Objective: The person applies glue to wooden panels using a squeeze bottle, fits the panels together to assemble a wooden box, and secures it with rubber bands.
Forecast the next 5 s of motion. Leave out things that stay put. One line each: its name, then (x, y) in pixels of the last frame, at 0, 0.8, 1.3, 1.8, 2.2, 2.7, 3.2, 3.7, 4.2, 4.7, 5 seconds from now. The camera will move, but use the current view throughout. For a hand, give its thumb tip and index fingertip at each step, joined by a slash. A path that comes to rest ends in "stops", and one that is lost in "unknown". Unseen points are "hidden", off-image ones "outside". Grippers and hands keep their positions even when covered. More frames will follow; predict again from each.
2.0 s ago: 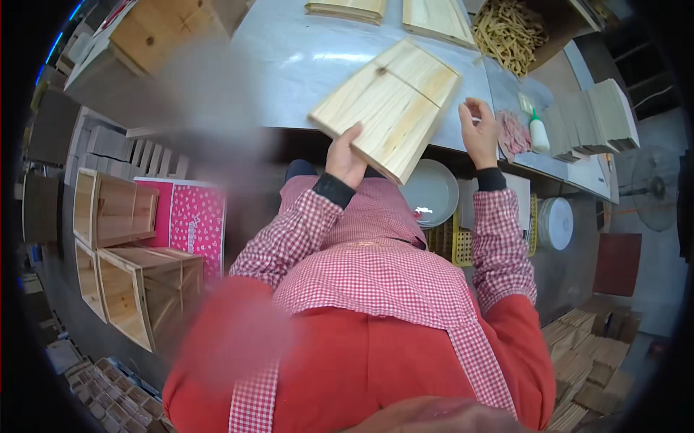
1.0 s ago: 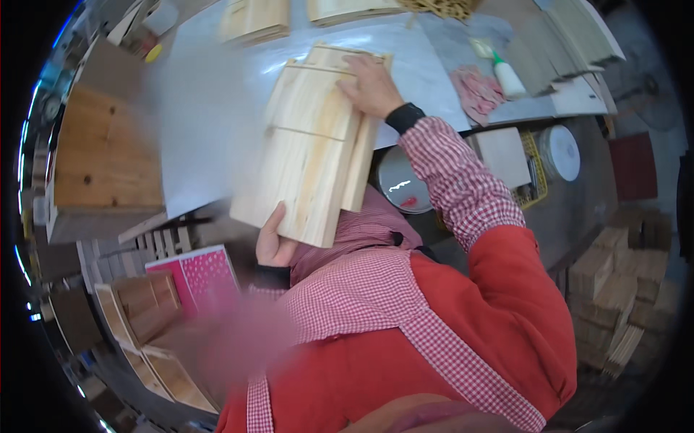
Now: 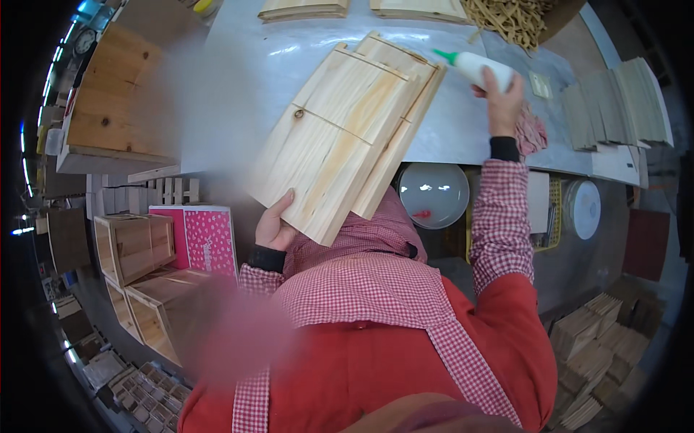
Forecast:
grooved wooden panel with a dark knot: (329, 144) (328, 143) (324, 150) (322, 155) (313, 164) (311, 178) (309, 173) (323, 163) (319, 161) (316, 159) (308, 152)
white glue bottle with green nozzle: (480, 70) (456, 60) (417, 58) (401, 64) (437, 94) (336, 117) (402, 159) (467, 150) (467, 102) (431, 156) (400, 197)
left hand: (291, 192)/(294, 182) (295, 194)/(299, 184) (295, 198)/(298, 185) (296, 201)/(298, 187) (290, 204)/(293, 189) (300, 206)/(304, 193) (295, 201)/(299, 189) (288, 196)/(296, 183) unknown
right hand: (485, 68)/(499, 68) (454, 63)/(471, 45) (418, 55)/(436, 45) (396, 66)/(415, 45) (430, 96)/(452, 77) (329, 121)/(351, 97) (396, 164)/(412, 140) (480, 154)/(483, 149) (480, 99)/(483, 106) (441, 153)/(448, 148) (405, 198)/(417, 182)

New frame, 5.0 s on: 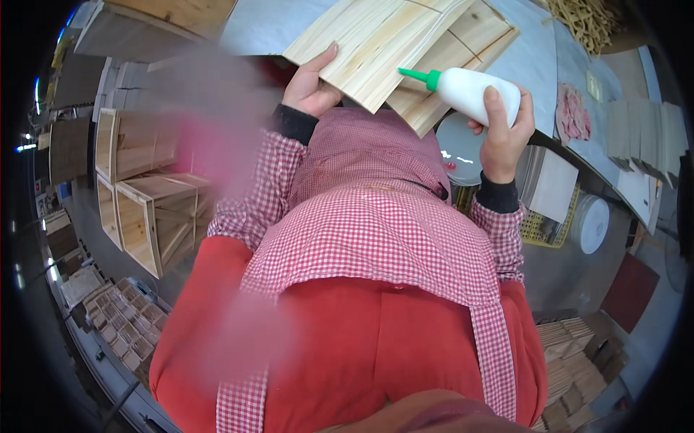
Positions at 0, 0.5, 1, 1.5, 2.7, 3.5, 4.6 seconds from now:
grooved wooden panel with a dark knot: (376, 36) (360, 23) (301, 15) stops
grooved wooden panel with small knots: (450, 60) (450, 60) (450, 60) (450, 60) (448, 29) (451, 26) outside
white glue bottle with green nozzle: (476, 94) (447, 101) (512, 86) (506, 24) (567, 75) (553, 62) (551, 111)
left hand: (331, 46)/(343, 46) (325, 29)/(333, 25) (253, 50)/(261, 44) (337, 83)/(358, 87) (385, 52)/(396, 50) (386, 46)/(398, 45) (410, 6)/(416, 4)
right hand: (491, 88)/(497, 85) (465, 93)/(475, 83) (537, 91)/(531, 85) (519, 19)/(521, 25) (584, 81)/(578, 82) (567, 61)/(565, 67) (571, 120)/(567, 108)

